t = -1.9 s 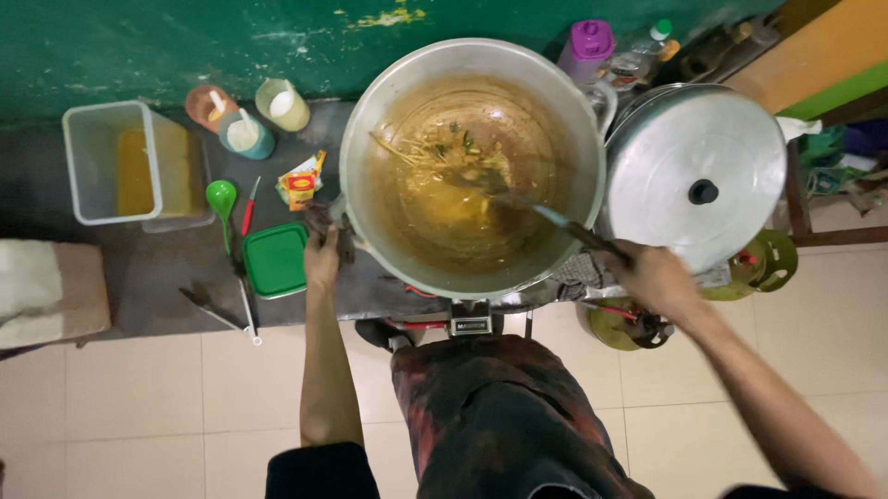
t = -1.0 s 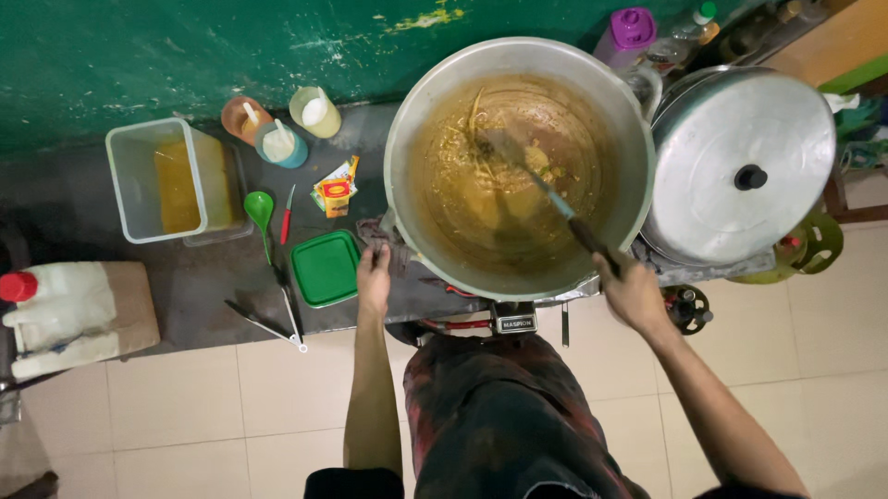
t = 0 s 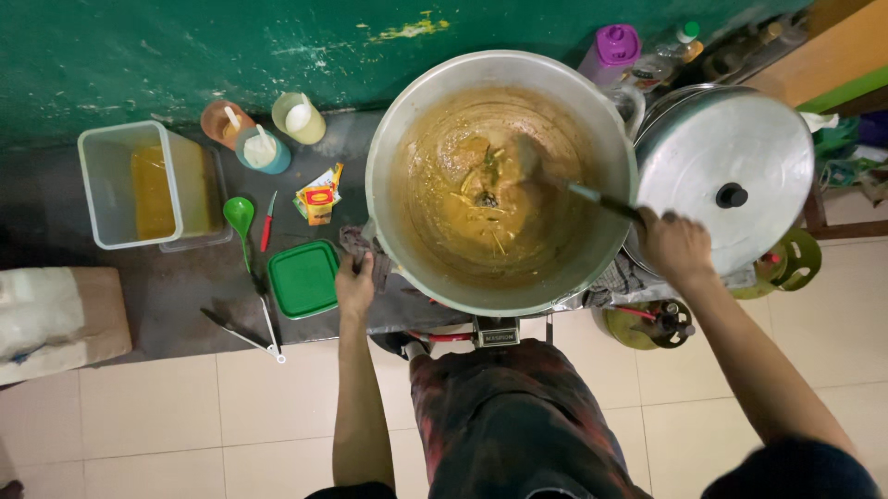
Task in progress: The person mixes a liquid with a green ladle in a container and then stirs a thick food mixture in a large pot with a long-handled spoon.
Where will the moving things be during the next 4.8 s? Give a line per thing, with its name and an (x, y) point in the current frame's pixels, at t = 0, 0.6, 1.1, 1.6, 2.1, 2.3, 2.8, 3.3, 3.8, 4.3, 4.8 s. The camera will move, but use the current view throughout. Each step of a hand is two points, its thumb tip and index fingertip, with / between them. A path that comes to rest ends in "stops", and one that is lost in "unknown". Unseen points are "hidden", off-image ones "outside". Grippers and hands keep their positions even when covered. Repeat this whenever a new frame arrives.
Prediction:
long metal spatula with dark handle: (583, 191) (538, 202) (569, 270) (541, 216) (546, 260) (597, 270) (529, 233) (536, 275) (537, 221) (531, 255) (570, 256)
left hand: (368, 255)/(363, 267) (366, 254)/(361, 257) (368, 241)/(355, 241) (369, 246)/(356, 244) (366, 247)/(353, 246) (366, 247)/(351, 247) (364, 248)/(350, 245) (364, 243)/(357, 246) (365, 245)/(357, 250) stops
right hand: (637, 225)/(639, 210) (612, 197)/(587, 184) (633, 308)/(640, 295) (575, 255)/(582, 270) (592, 303)/(595, 291) (631, 313)/(642, 294) (590, 273)/(578, 244) (585, 309)/(588, 303) (564, 265)/(566, 266) (578, 298)/(578, 284) (609, 290)/(619, 280)

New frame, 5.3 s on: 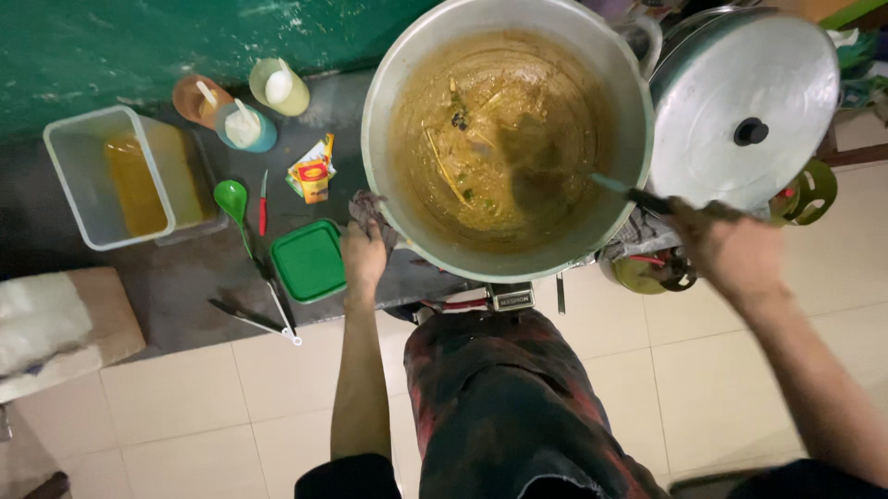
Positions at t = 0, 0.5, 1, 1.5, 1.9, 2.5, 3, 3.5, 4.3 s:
long metal spatula with dark handle: (608, 183) (547, 87) (597, 174) (589, 258) (515, 171) (566, 264) (584, 186) (529, 211) (550, 159)
gray-brown cloth rag: (368, 212) (367, 213) (368, 214) (369, 214) (368, 213) (345, 184) stops
large open aluminum pot: (506, 136) (507, 137) (507, 140) (509, 141) (510, 143) (501, 154) (503, 154) (503, 153) (502, 163)
left hand: (370, 221)/(365, 228) (370, 223)/(365, 230) (370, 224)/(363, 232) (370, 222)/(367, 228) (371, 221)/(367, 223) (344, 189)/(340, 196) (347, 190)/(342, 197) stops
right hand: (672, 224)/(667, 202) (603, 80)/(604, 74) (682, 185)/(660, 161) (651, 271)/(650, 263) (550, 217)/(548, 229) (618, 280)/(624, 289) (633, 219)/(638, 224) (563, 253)/(578, 271) (573, 216)/(575, 200)

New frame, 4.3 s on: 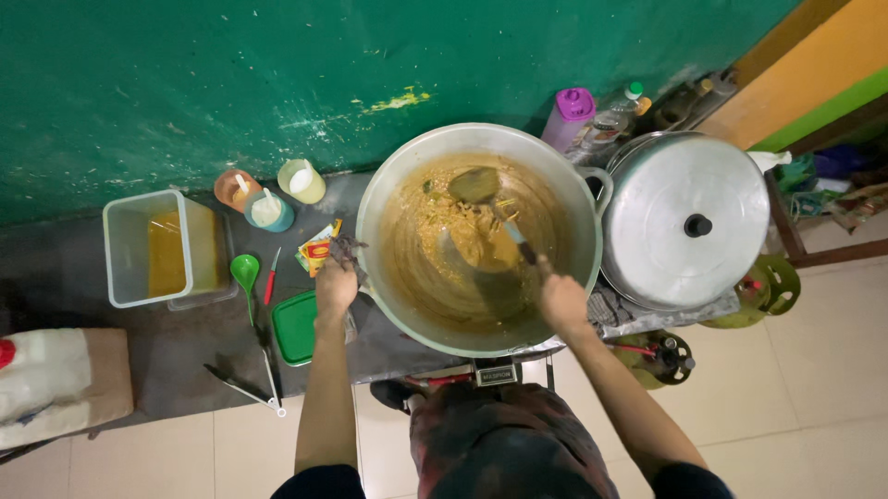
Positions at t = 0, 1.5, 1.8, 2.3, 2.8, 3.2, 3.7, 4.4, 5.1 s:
long metal spatula with dark handle: (513, 231) (494, 227) (576, 263) (498, 264) (570, 243) (519, 230) (538, 254) (469, 272) (484, 276)
right hand: (534, 279)/(538, 267) (550, 211)/(545, 214) (631, 285)/(635, 282) (532, 297)/(551, 306) (614, 280)/(622, 262) (551, 251)/(566, 256) (596, 283)/(595, 270) (495, 308)/(493, 327) (515, 309)/(517, 303)

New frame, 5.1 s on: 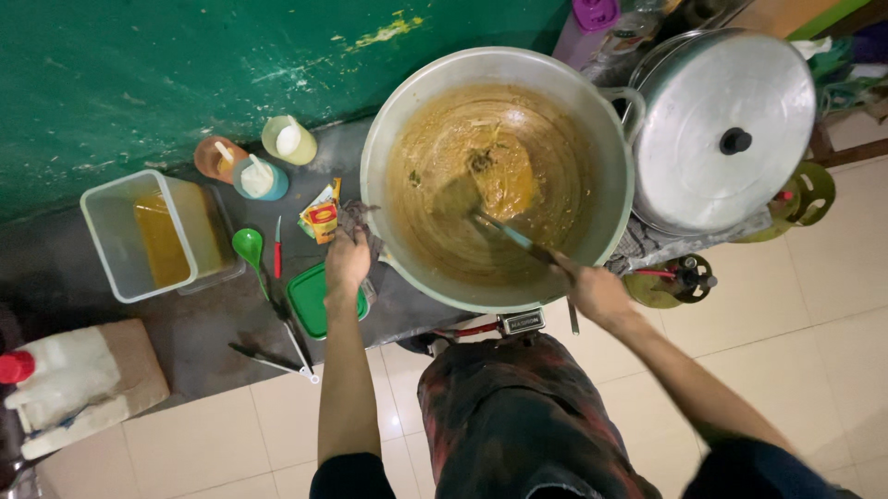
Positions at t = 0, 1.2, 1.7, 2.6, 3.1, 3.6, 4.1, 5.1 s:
long metal spatula with dark handle: (515, 236) (568, 203) (589, 150) (603, 253) (498, 218) (548, 209) (579, 210) (492, 219)
right hand: (554, 270)/(553, 260) (607, 242)/(613, 246) (637, 154)/(653, 157) (659, 263)/(688, 260) (519, 265)/(528, 270) (578, 258)/(588, 253) (643, 249)/(638, 237) (522, 260)/(530, 276)

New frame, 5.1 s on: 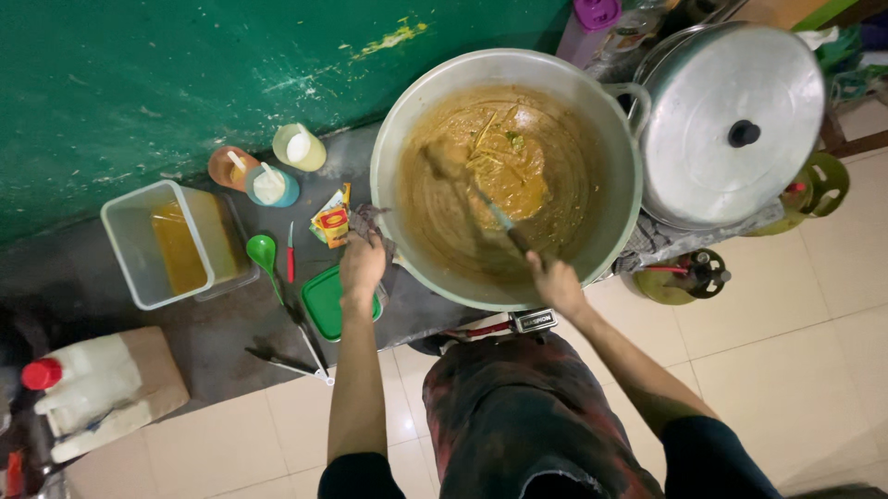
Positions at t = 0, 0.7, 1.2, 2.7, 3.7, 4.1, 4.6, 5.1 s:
long metal spatula with dark handle: (501, 216) (607, 128) (485, 151) (506, 209) (582, 214) (606, 266) (522, 214) (517, 198)
right hand: (532, 256)/(540, 271) (644, 134)/(677, 138) (536, 118)/(529, 116) (531, 249)/(528, 263) (652, 260)/(651, 243) (661, 286)/(679, 298) (560, 253)/(551, 274) (537, 242)/(540, 232)

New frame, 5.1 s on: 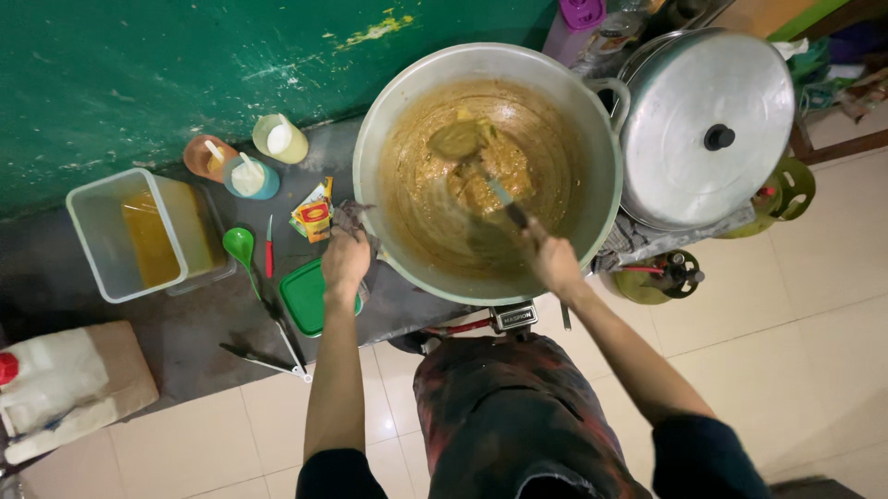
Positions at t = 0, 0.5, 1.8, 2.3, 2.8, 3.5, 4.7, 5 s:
long metal spatula with dark handle: (499, 191) (604, 247) (577, 166) (524, 248) (552, 252) (594, 206) (555, 198) (587, 181)
right hand: (519, 236)/(522, 226) (653, 285)/(653, 263) (663, 153)/(635, 143) (573, 278)/(578, 273) (596, 283)/(600, 291) (645, 240)/(656, 241) (620, 233)/(618, 218) (644, 213)/(646, 190)

